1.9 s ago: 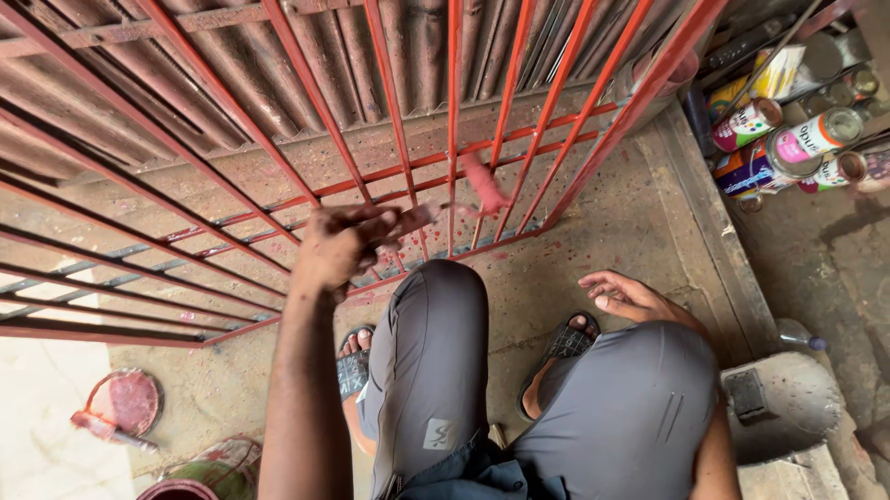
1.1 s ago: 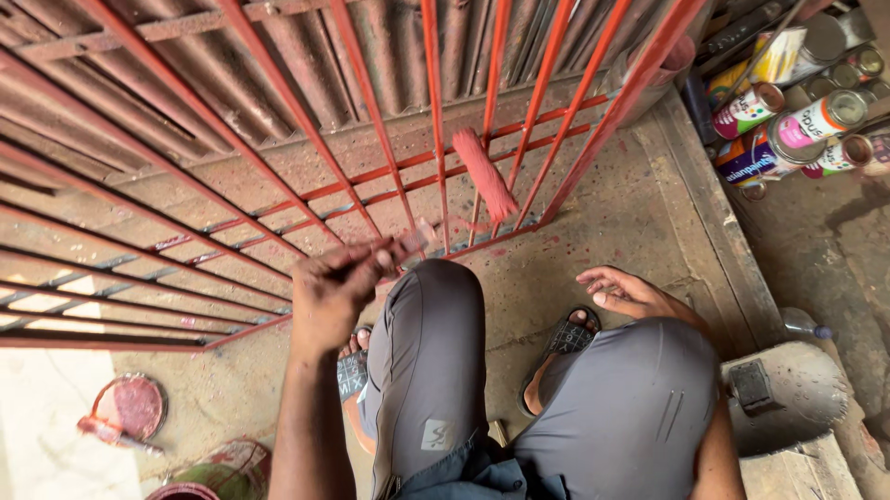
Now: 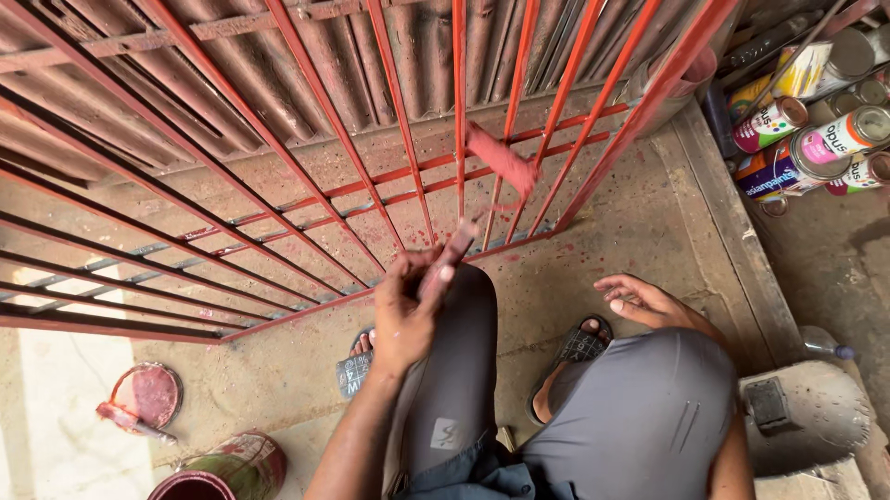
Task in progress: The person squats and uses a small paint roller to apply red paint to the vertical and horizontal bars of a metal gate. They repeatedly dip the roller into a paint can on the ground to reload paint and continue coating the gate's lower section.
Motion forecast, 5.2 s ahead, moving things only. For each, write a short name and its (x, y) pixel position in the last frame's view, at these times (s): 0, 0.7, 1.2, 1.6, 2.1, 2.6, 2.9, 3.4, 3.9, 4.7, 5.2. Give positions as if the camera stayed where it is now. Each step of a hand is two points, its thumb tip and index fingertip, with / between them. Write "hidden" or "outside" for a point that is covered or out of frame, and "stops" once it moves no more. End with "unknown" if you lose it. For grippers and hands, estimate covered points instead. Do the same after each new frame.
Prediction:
small red paint roller: (502, 161) (464, 201) (466, 201) (475, 209) (474, 191) (477, 199) (473, 202) (489, 212) (505, 196) (539, 143) (532, 161)
left hand: (449, 273)/(438, 266) (382, 265)/(382, 253) (381, 262)/(382, 251) (391, 290)/(388, 276) (402, 281)/(397, 268) (404, 279)/(401, 268) (400, 278)/(399, 267) (408, 284)/(404, 269) (424, 262)/(420, 251) (473, 235)/(471, 235) (456, 234)/(452, 226)

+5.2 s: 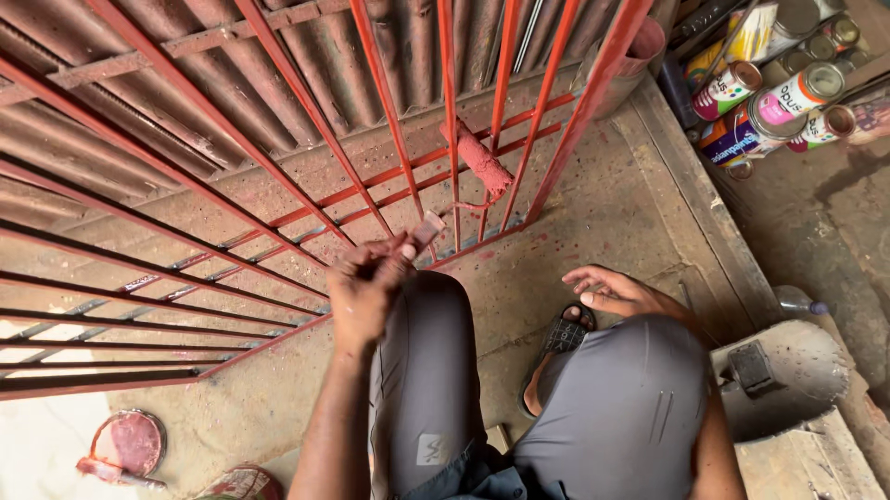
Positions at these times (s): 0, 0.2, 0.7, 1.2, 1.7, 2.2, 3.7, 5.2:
small red paint roller: (480, 161) (495, 145) (536, 132) (522, 125) (530, 137) (556, 190) (490, 184) (585, 157)
left hand: (411, 246)/(408, 237) (411, 230)/(407, 221) (458, 224)/(455, 216) (493, 231)/(489, 239) (462, 246)/(459, 238) (458, 267)/(456, 252) (410, 249)/(410, 242) (495, 235)/(489, 214)

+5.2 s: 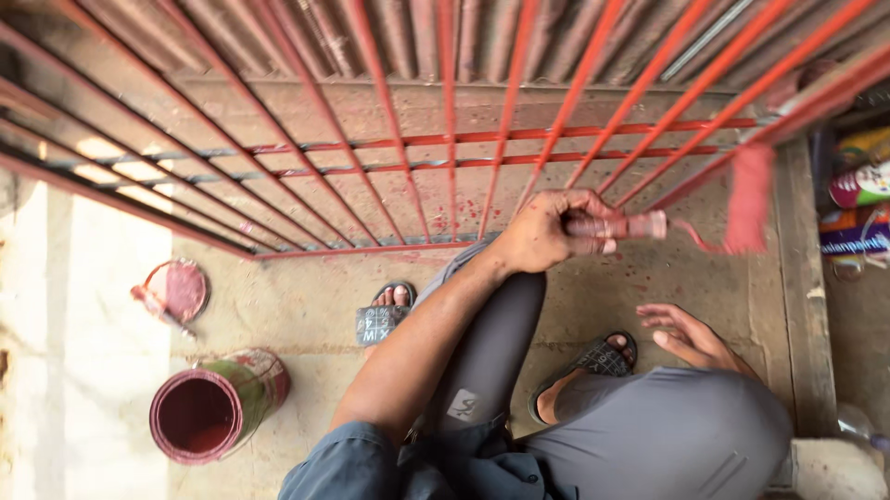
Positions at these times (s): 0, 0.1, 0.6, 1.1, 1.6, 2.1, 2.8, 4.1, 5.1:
small red paint roller: (748, 203) (737, 216) (436, 197) (416, 178) (434, 174) (423, 185) (423, 209) (475, 171) hidden
left hand: (608, 245)/(610, 222) (577, 258)/(581, 230) (332, 256)/(333, 233) (317, 212)/(320, 199) (355, 246)/(349, 240) (334, 243)/(332, 222) (310, 243)/(325, 220) (387, 211)/(383, 193) (524, 199)/(522, 200)

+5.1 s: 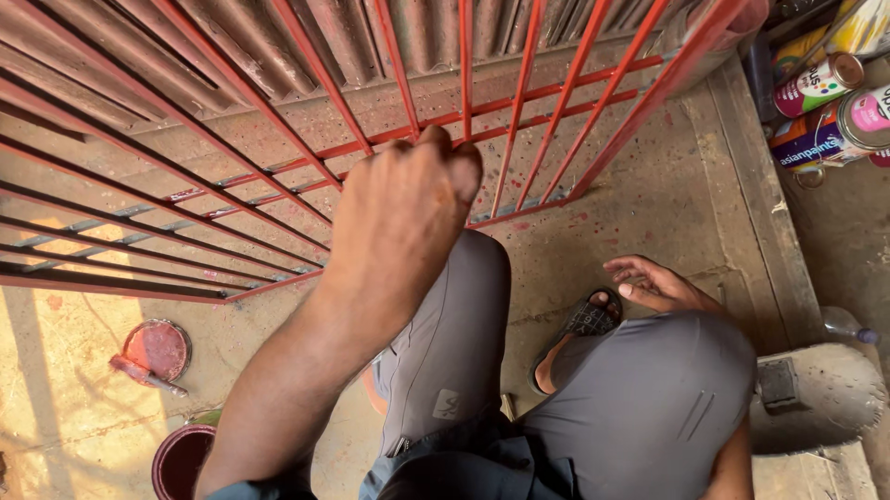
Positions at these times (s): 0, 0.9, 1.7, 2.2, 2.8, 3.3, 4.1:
small red paint roller: hidden (402, 193) (306, 178) (292, 167) (308, 152) (331, 186) (244, 185)
left hand: (434, 179)/(433, 181) (290, 215)/(272, 221) (180, 270)/(172, 282) (193, 254)/(189, 268) (286, 244)/(298, 235) (252, 263)/(249, 264) (213, 262)/(226, 265)
right hand: (623, 293)/(607, 271) (624, 286)/(608, 266) (621, 276)/(601, 256) (623, 278)/(605, 257) (627, 274)/(609, 256) stops

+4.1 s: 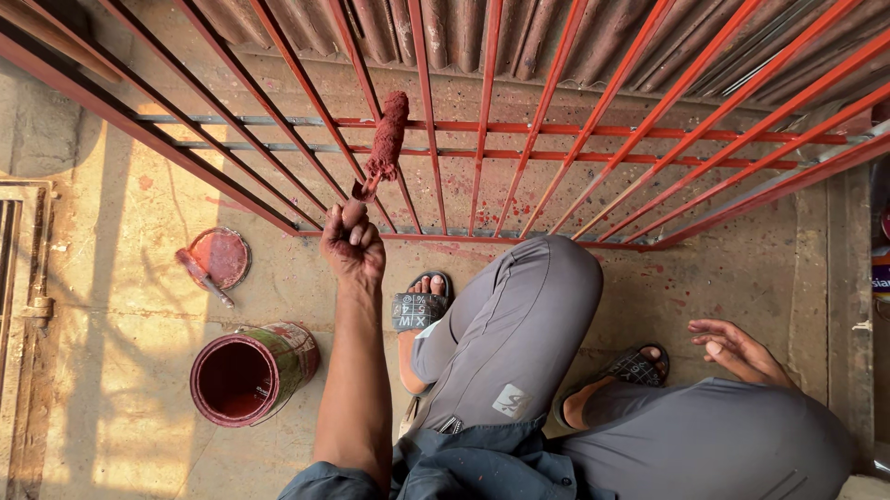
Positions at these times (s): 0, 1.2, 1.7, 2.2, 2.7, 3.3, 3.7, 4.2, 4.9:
small red paint roller: (388, 139) (416, 146) (409, 170) (359, 129) (365, 125) (398, 167) (271, 178) (257, 150) (262, 151)
left hand: (336, 199)/(344, 205) (340, 222)/(331, 226) (329, 230)/(335, 232) (351, 208)/(370, 206) (341, 210)/(357, 204) (397, 290)/(402, 254) (371, 274)/(356, 246) (332, 201)/(346, 195) (323, 229)/(328, 210)
right hand: (712, 344)/(694, 323) (714, 347)/(696, 325) (712, 344)/(696, 323) (710, 343)/(693, 321) (711, 345)/(696, 323) (710, 333)/(697, 313) (713, 327)/(704, 312) (717, 329)/(708, 316) (717, 330)/(711, 315)

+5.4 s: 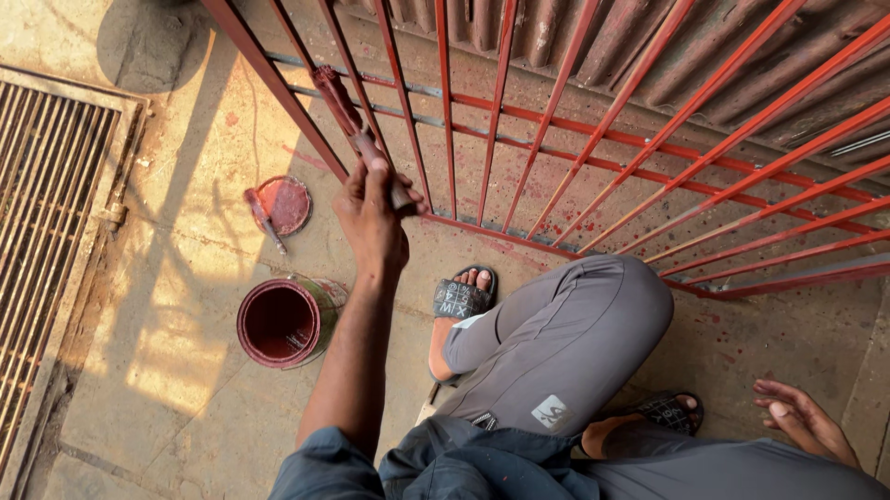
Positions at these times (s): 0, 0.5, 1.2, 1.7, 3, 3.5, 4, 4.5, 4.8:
small red paint roller: (338, 101) (349, 100) (344, 101) (295, 90) (396, 112) (423, 117) (437, 120) (440, 124) (432, 155)
left hand: (383, 161)/(395, 160) (379, 165)/(391, 158) (373, 175)/(380, 159) (329, 147)/(344, 148) (427, 195)/(431, 176) (456, 200)/(463, 181) (459, 206)/(464, 185) (469, 221)/(470, 201) (460, 269)/(448, 235)

